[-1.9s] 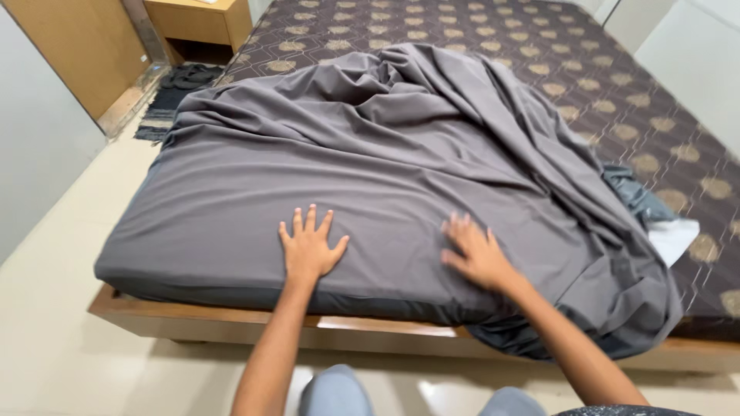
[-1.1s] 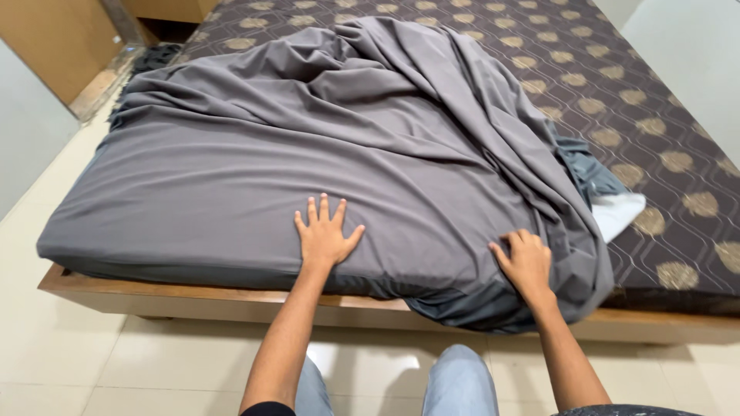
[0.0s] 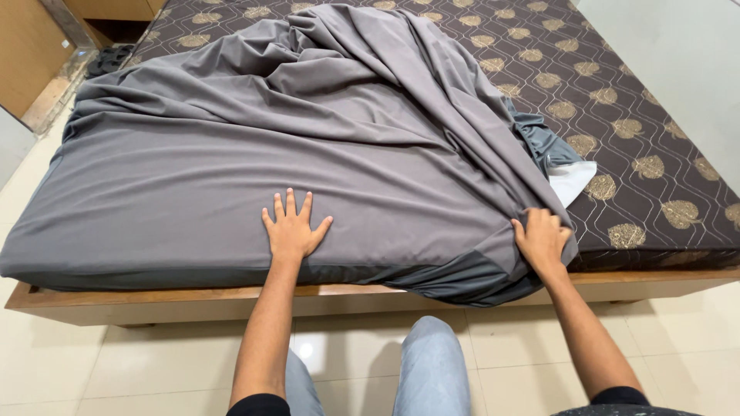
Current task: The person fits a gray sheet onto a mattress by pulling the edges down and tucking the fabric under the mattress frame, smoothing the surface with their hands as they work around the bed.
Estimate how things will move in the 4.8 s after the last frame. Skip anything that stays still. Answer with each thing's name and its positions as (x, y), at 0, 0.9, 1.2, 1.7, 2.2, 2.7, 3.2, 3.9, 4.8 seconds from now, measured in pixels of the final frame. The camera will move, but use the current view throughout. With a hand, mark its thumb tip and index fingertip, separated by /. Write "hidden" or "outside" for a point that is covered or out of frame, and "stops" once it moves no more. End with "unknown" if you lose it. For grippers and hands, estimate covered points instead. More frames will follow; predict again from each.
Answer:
gray fitted sheet: (306, 162) (320, 165) (330, 161) (316, 155) (313, 159) (315, 153) (316, 156) (305, 155) (308, 156)
left hand: (330, 219)/(307, 192) (329, 224)/(308, 195) (330, 224)/(308, 195) (330, 219)/(306, 192) (332, 219)/(307, 193) (313, 218)/(305, 201) (395, 315)/(399, 292) (398, 296)/(405, 280) (390, 309)/(382, 282)
right hand: (517, 223)/(538, 210) (471, 187)/(490, 168) (432, 195)/(434, 168) (439, 257)/(442, 251) (476, 281)/(467, 271) (522, 275)/(520, 274) (522, 288)/(517, 277) (423, 296)/(413, 280) (445, 298)/(463, 276)

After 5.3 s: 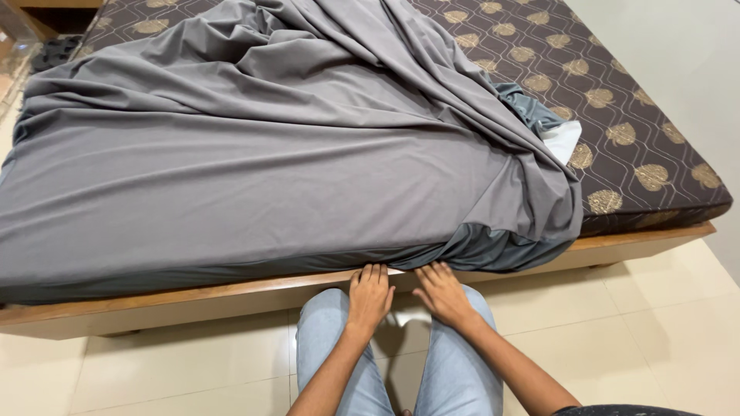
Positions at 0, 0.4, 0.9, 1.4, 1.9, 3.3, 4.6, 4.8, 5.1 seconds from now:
gray fitted sheet: (298, 139) (301, 139) (288, 142) (303, 142) (300, 133) (312, 151) (318, 136) stops
left hand: (393, 288)/(383, 263) (373, 283)/(368, 267) (380, 287)/(372, 267) (378, 294)/(371, 264) (329, 289)/(319, 275) (263, 293)/(243, 276) (333, 177)/(319, 151) (331, 152)/(316, 129) (343, 145)/(322, 121)
right hand: (414, 292)/(415, 266) (426, 283)/(434, 264) (415, 287)/(425, 264) (399, 298)/(409, 261) (381, 299)/(386, 271) (309, 313)/(323, 268) (397, 195)/(399, 168) stops

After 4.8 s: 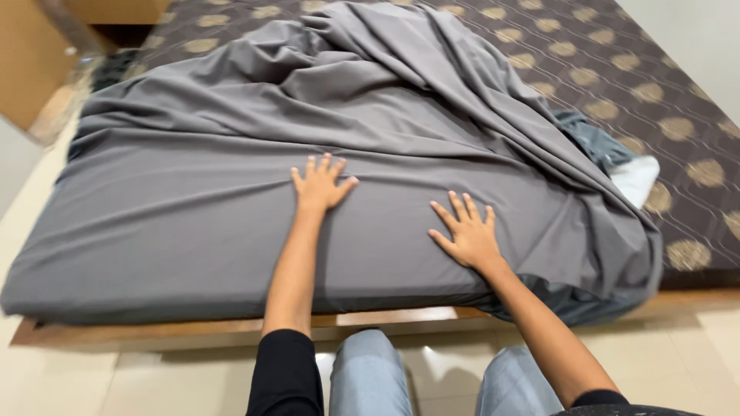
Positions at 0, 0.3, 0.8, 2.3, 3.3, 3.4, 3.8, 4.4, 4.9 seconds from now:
gray fitted sheet: (347, 168) (348, 169) (333, 175) (339, 162) (339, 168) (343, 171) (349, 175) (386, 182) (438, 178)
left hand: (359, 184)/(343, 158) (371, 176)/(350, 149) (396, 229)/(383, 196) (244, 179)/(214, 163) (434, 250)/(424, 216) (436, 247)/(424, 211) (498, 251)/(467, 220) (492, 257)/(469, 227) (481, 252)/(461, 223)
right hand: (431, 234)/(435, 202) (430, 236)/(434, 204) (431, 226)/(435, 197) (465, 213)/(474, 182) (592, 214)/(651, 186) (591, 219)/(617, 209) (563, 213)/(567, 206) (706, 181)/(706, 180) (687, 226)/(710, 204)

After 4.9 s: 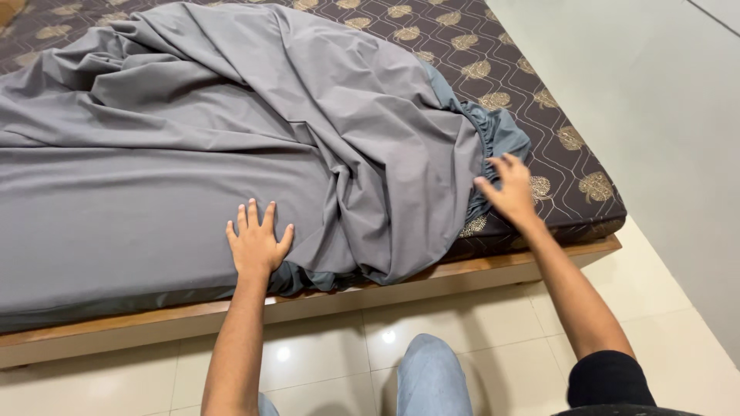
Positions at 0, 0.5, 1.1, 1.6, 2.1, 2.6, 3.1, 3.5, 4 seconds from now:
gray fitted sheet: (225, 159) (251, 157) (254, 158) (248, 159) (230, 159) (225, 157) (229, 161) (227, 157) (232, 148)
left hand: (290, 227)/(270, 202) (292, 229)/(274, 203) (292, 228)/(274, 203) (287, 224)/(266, 200) (282, 224)/(263, 199) (287, 226)/(264, 197) (282, 225)/(262, 198) (280, 216)/(261, 193) (310, 188)/(296, 165)
right hand: (478, 182)/(491, 159) (606, 200)/(605, 187) (605, 235)/(621, 230) (483, 254)/(486, 244) (471, 204)/(478, 205) (493, 179)/(502, 179) (477, 176)/(483, 176) (478, 180)/(477, 168) (466, 174)/(466, 164)

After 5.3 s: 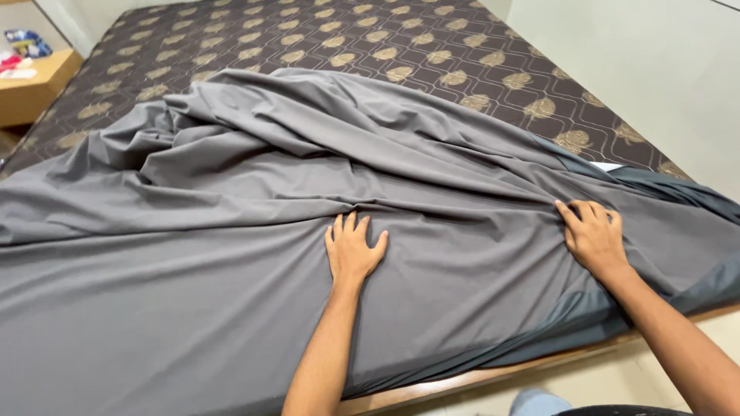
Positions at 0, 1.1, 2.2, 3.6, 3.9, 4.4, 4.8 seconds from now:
gray fitted sheet: (312, 225) (290, 221) (307, 212) (317, 231) (305, 227) (316, 223) (314, 241)
left hand: (385, 235)/(365, 216) (378, 232)/(358, 216) (373, 237)/(348, 213) (429, 307)/(401, 269) stops
right hand: (566, 226)/(556, 203) (438, 194)/(448, 172) (483, 276)/(478, 238) (617, 219)/(586, 217) (603, 245)/(609, 236) (673, 233)/(688, 228) (583, 381)/(581, 367)

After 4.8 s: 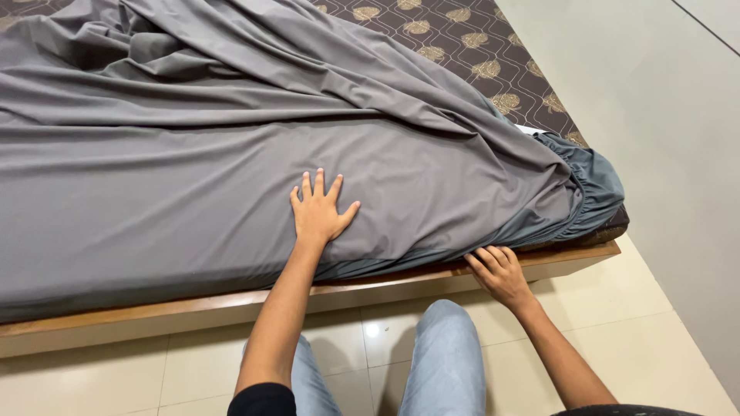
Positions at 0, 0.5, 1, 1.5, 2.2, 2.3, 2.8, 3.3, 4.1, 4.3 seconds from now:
gray fitted sheet: (260, 139) (273, 144) (313, 137) (304, 140) (292, 136) (293, 137) (298, 134) (315, 136) (332, 134) (336, 133)
left hand: (356, 205)/(338, 175) (353, 202)/(333, 174) (349, 203)/(331, 173) (354, 201)/(334, 172) (357, 204)/(340, 175) (358, 203)/(341, 175) (358, 201)/(341, 172) (356, 201)/(341, 171) (508, 190)/(498, 161) (505, 191)/(497, 163)
right hand: (470, 268)/(468, 256) (576, 240)/(573, 239) (602, 234)/(615, 228) (578, 244)/(596, 224) (611, 240)/(613, 234) (603, 239)/(606, 233) (640, 200)/(648, 193) (574, 175)/(574, 166) (585, 171)/(589, 167) (639, 161)/(638, 155)

